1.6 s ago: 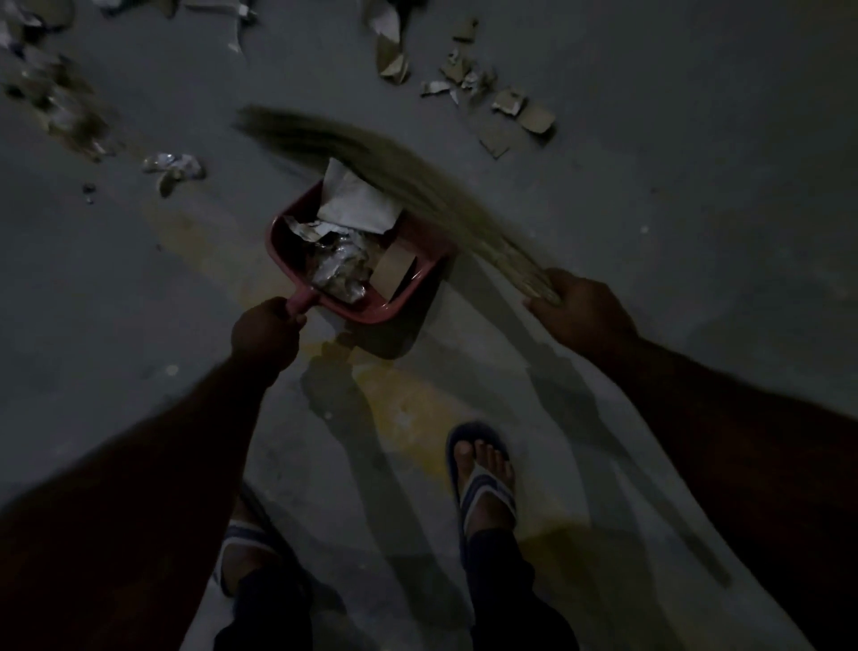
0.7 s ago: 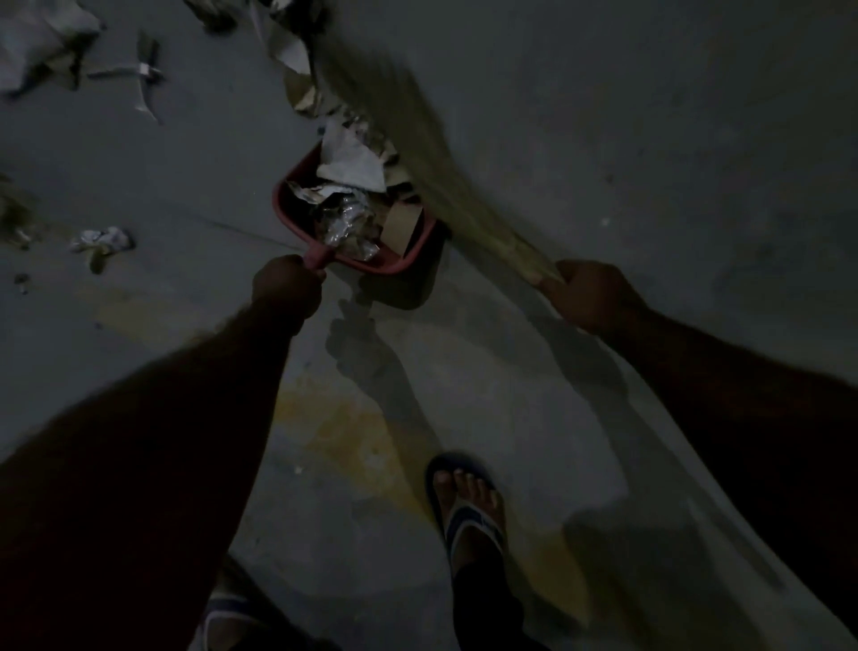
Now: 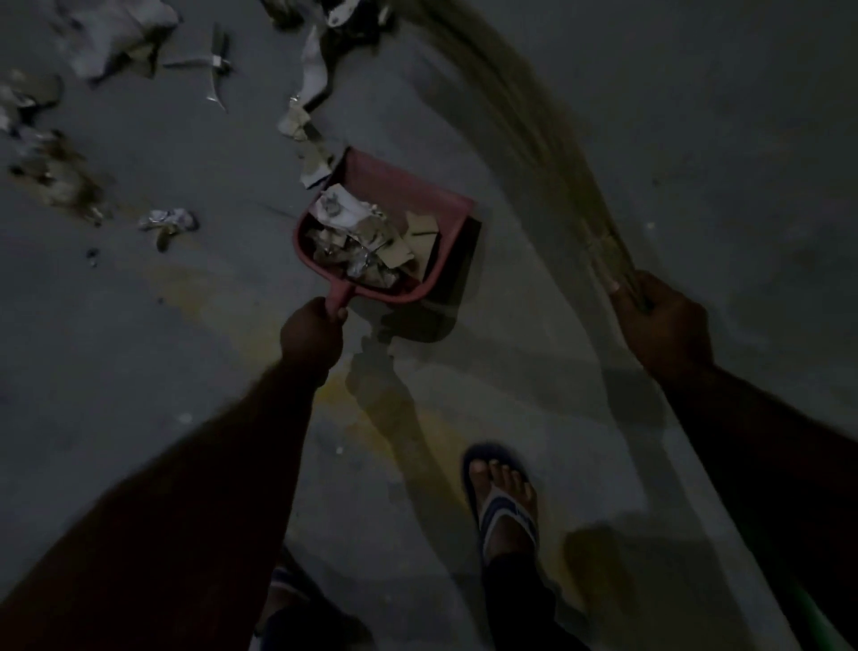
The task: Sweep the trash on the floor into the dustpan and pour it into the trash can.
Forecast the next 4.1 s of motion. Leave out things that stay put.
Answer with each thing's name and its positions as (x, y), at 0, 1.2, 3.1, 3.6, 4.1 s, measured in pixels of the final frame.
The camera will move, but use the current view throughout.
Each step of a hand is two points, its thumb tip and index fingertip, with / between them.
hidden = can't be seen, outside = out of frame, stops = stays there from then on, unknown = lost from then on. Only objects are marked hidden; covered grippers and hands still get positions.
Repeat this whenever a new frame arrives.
red plastic dustpan: (382, 228) (268, 251) (99, 388) (83, 328) (16, 300)
grass broom with green handle: (570, 174) (391, 211) (196, 207) (184, 298) (119, 247)
folded white paper piece: (342, 209) (217, 241) (60, 388) (48, 301) outside
left hand: (344, 306)/(341, 317) (231, 328)/(233, 335) (64, 484)/(68, 489) (49, 395)/(56, 399) (6, 383)/(22, 384)
right hand: (614, 287)/(625, 283) (491, 299)/(503, 283) (277, 256)/(318, 262) (268, 312)/(298, 313) (284, 316)/(313, 290)

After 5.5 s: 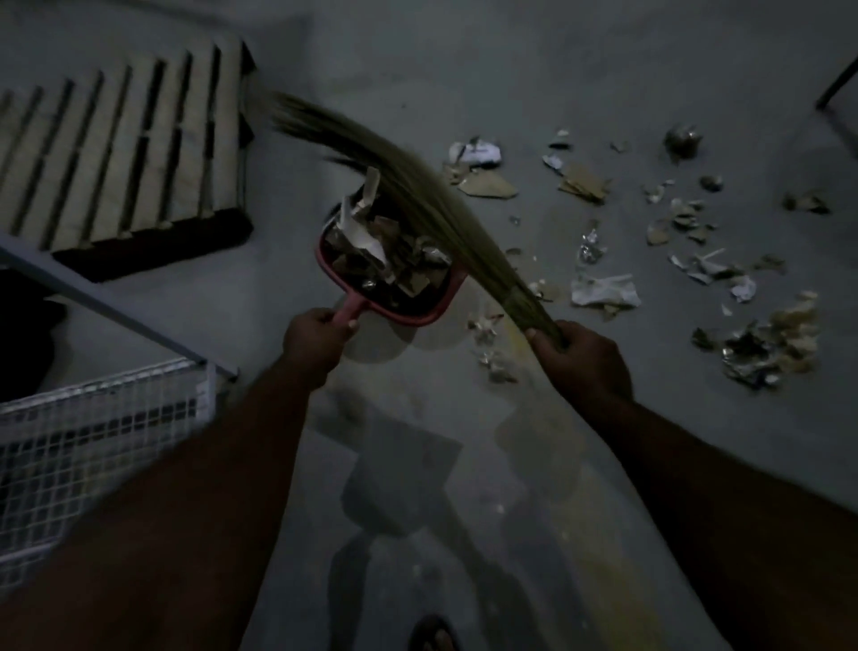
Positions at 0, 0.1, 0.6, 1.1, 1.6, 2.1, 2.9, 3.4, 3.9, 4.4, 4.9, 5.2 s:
red plastic dustpan: (389, 262) (359, 239) (329, 207) (340, 194) (325, 190) (342, 148) (481, 361) (498, 390) (480, 369) (498, 373) (527, 330) (532, 335)
grass broom with green handle: (456, 231) (424, 208) (393, 190) (415, 208) (413, 227) (435, 197) (549, 277) (548, 313) (540, 366) (587, 307) (583, 325) (609, 333)
small curved cardboard piece: hidden (512, 260) (512, 260) (512, 260) (512, 260) (512, 260) (512, 260) (512, 260) (512, 260) (495, 271) (478, 282) (458, 321)
folded white paper piece: (359, 231) (326, 210) (312, 192) hidden hidden hidden hidden hidden hidden hidden hidden hidden
left hand: (357, 318)/(350, 320) (326, 295)/(319, 294) (298, 241)/(288, 252) (340, 191)/(322, 194) (325, 202)/(313, 214) (334, 194)/(322, 191) (467, 415)/(457, 407) (485, 445)/(474, 441) (463, 405)/(455, 406) (470, 418)/(464, 417) (507, 376)/(496, 371) (513, 379)/(521, 352)
right hand: (532, 329)/(542, 335) (492, 301)/(502, 308) (449, 254)/(458, 265) (460, 260)/(471, 273) (453, 277)/(468, 291) (472, 264)/(481, 279) (593, 318)/(605, 331) (599, 340)/(616, 345) (611, 395)/(616, 394) (640, 359)/(654, 366) (645, 360)/(653, 367) (684, 375)/(692, 376)

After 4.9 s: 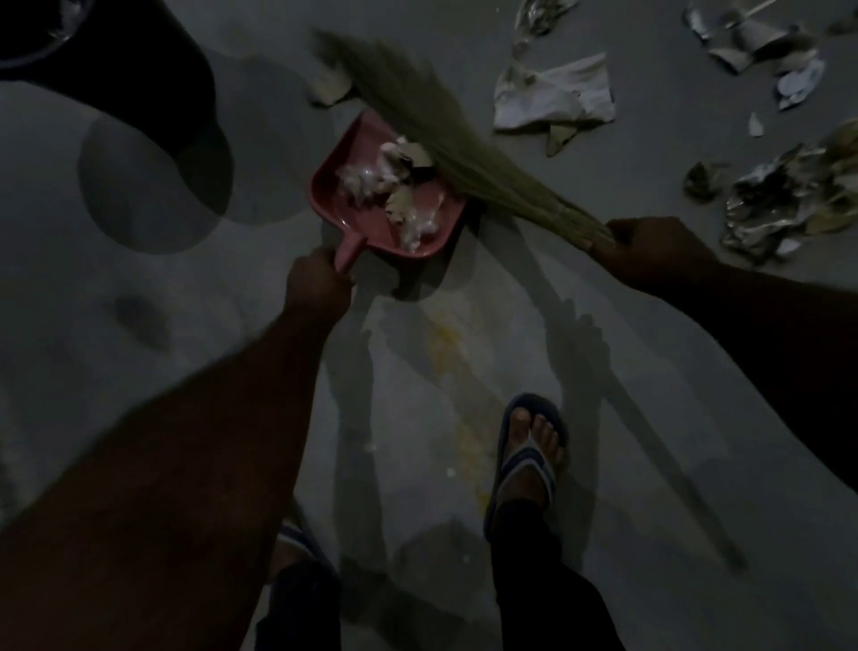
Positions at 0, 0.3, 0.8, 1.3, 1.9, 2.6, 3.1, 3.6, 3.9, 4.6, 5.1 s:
red plastic dustpan: (389, 188) (390, 200) (443, 158) (468, 169) (393, 187) (236, 231) (291, 212) (480, 129) (681, 114) outside (816, 361)
grass broom with green handle: (489, 174) (532, 190) (677, 124) (580, 193) (585, 109) (388, 182) (378, 223) (606, 166) (851, 192) outside outside
large white paper sheet: (554, 94) (554, 94) (554, 94) (460, 123) (408, 140) (262, 194) (301, 173) (476, 78) (598, 102) (718, 172) (686, 326)
crumpled shiny foil wrapper: (764, 211) (764, 211) (764, 211) (764, 211) (764, 211) (764, 211) (764, 211) (764, 211) (764, 211) (725, 208) (702, 207)
small curved cardboard piece: (330, 86) (292, 169) (292, 167) (292, 167) (292, 167) (292, 167) hidden hidden hidden hidden hidden
crinkled clear plastic strip: (539, 16) (539, 16) (539, 16) (370, 117) (337, 118) (337, 118) (453, 119) (588, 120) (680, 121) outside (798, 331)
left hand: (353, 279)/(336, 268) (358, 288)/(370, 236) (379, 243)/(407, 198) (405, 233)/(420, 194) (315, 289)/(323, 251) (155, 321)/(162, 285) (217, 282)/(231, 246) (357, 192)/(389, 155) (504, 213)/(541, 171) (774, 347)/(805, 285) (767, 491)/(767, 452)
right hand: (588, 242)/(601, 252) (648, 276)/(663, 270) (687, 183)/(691, 214) (651, 303)/(656, 308) (622, 212)/(630, 217) (445, 251)/(464, 272) (456, 309)/(463, 325) (662, 341)/(664, 340) (852, 397)/(829, 393) outside outside

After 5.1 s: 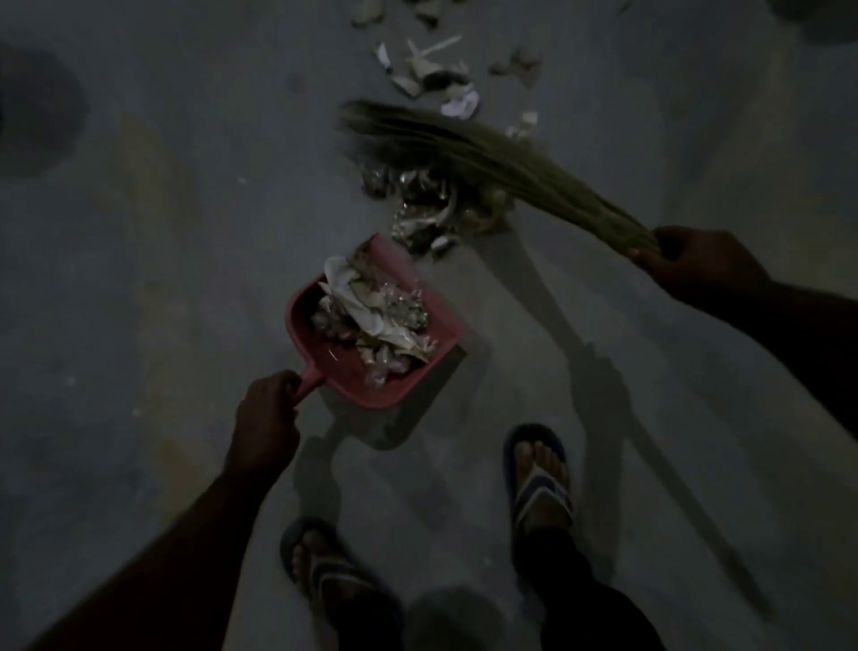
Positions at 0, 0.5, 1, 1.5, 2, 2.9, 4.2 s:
red plastic dustpan: (374, 323) (400, 301) (400, 308) (414, 312) (427, 306) (365, 241) outside
grass broom with green handle: (550, 185) (526, 269) (554, 274) (601, 220) (536, 308) (501, 233) outside
large white paper sheet: (369, 306) (391, 290) (378, 293) (386, 293) (406, 291) hidden hidden
crumpled brown paper: (489, 201) (489, 201) (489, 201) (496, 234) (437, 229) (352, 180) outside
crumpled shiny foil wrapper: (424, 212) (398, 239) (391, 268) (417, 270) (429, 268) hidden hidden
left hand: (284, 422)/(296, 390) (356, 386)/(348, 357) (360, 395)/(353, 365) (360, 406)/(357, 372) (384, 385)/(377, 357) (328, 330)/(323, 296) outside
right hand: (633, 248)/(646, 255) (623, 309)/(628, 307) (667, 346)/(674, 347) (684, 322)/(698, 319) (620, 380)/(620, 393) (608, 335)/(622, 323) outside

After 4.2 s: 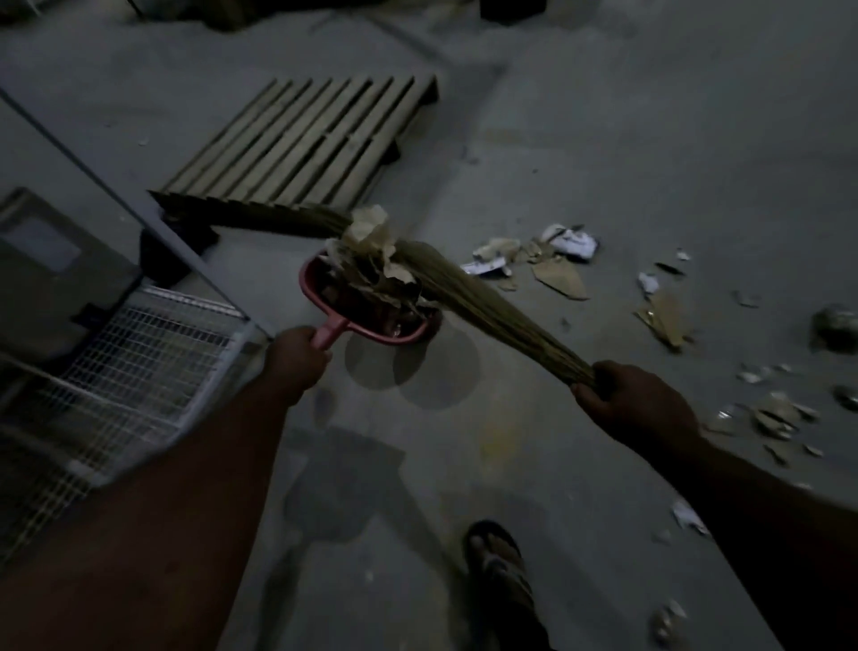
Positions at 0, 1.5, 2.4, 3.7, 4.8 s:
red plastic dustpan: (369, 295) (354, 227) (359, 227) outside (682, 633)
grass broom with green handle: (489, 309) (477, 270) (461, 271) (801, 585) outside
small crumpled white paper: (689, 515) (689, 515) (689, 515) (689, 515) (653, 546)
crumpled brown paper: (371, 246) (386, 250) (402, 259) hidden hidden
left hand: (329, 355)/(323, 346) (352, 255)/(341, 253) (354, 265)/(343, 261) outside outside
right hand: (575, 385)/(596, 393) (523, 310)/(535, 293) (505, 322)/(513, 310) outside outside

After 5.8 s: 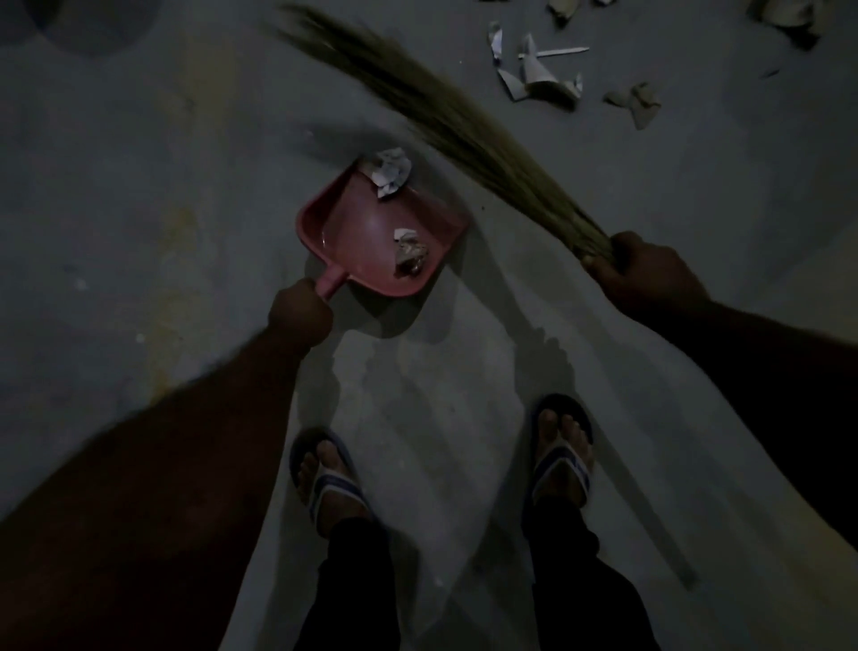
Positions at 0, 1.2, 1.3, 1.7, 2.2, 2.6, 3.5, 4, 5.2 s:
red plastic dustpan: (379, 228) (287, 220) (307, 222) (435, 148) (459, 118) (481, 94) (506, 108) (563, 121) (296, 196)
grass broom with green handle: (499, 161) (391, 195) (407, 218) (633, 94) (654, 64) (588, 143) (602, 139) (812, 110) (523, 30)
small crumpled white paper: (390, 172) (289, 247) (308, 246) (409, 183) (459, 123) (443, 111) (464, 139) (512, 141) (264, 222)
left hand: (316, 300)/(315, 297) (233, 303)/(235, 298) (252, 296)/(253, 293) (354, 202)/(349, 209) (377, 161)/(375, 167) (400, 136)/(402, 137) (443, 162)/(430, 168) (484, 173)/(479, 172) (246, 294)/(254, 280)
right hand: (584, 258)/(610, 252) (462, 252)/(491, 269) (481, 271)/(506, 281) (686, 203)/(707, 228) (727, 121)/(748, 140) (685, 206)/(684, 215) (710, 210)/(704, 215) outside/(855, 227) (584, 80)/(598, 111)

